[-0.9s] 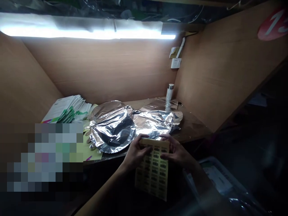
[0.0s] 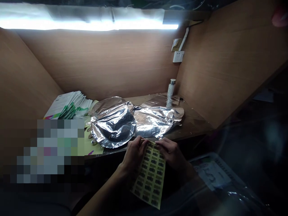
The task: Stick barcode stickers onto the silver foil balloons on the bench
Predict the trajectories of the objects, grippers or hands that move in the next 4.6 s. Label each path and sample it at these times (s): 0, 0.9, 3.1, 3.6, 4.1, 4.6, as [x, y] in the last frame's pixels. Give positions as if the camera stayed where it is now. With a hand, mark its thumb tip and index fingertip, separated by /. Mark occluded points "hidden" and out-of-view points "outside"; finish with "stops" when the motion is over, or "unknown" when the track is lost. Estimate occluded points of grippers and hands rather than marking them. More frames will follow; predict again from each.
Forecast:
yellow barcode sticker sheet: [150, 174] [144, 183] [174, 141] [173, 144] [156, 165] [159, 165]
left hand: [148, 141]/[143, 147] [144, 150]/[140, 157] [136, 115]/[133, 106] [154, 131]/[154, 124] [154, 140]/[153, 147] [161, 156]/[162, 156]
right hand: [159, 147]/[154, 145] [156, 132]/[159, 132] [169, 125]/[170, 125] [178, 132]/[179, 135] [162, 148]/[156, 143] [158, 133]/[159, 134]

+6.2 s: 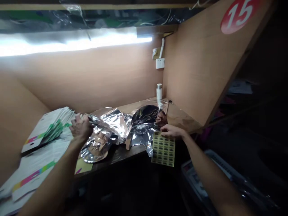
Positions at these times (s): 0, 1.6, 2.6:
left hand: [92, 118]/[91, 119] [137, 162]/[136, 163] [128, 154]/[129, 157]
right hand: [161, 135]/[164, 137] [154, 116]/[154, 119] [183, 117]/[187, 119]

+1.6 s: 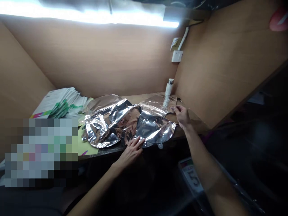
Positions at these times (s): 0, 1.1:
left hand: [142, 153]/[141, 153] [135, 143]/[136, 146]
right hand: [168, 111]/[167, 113] [200, 116]/[202, 119]

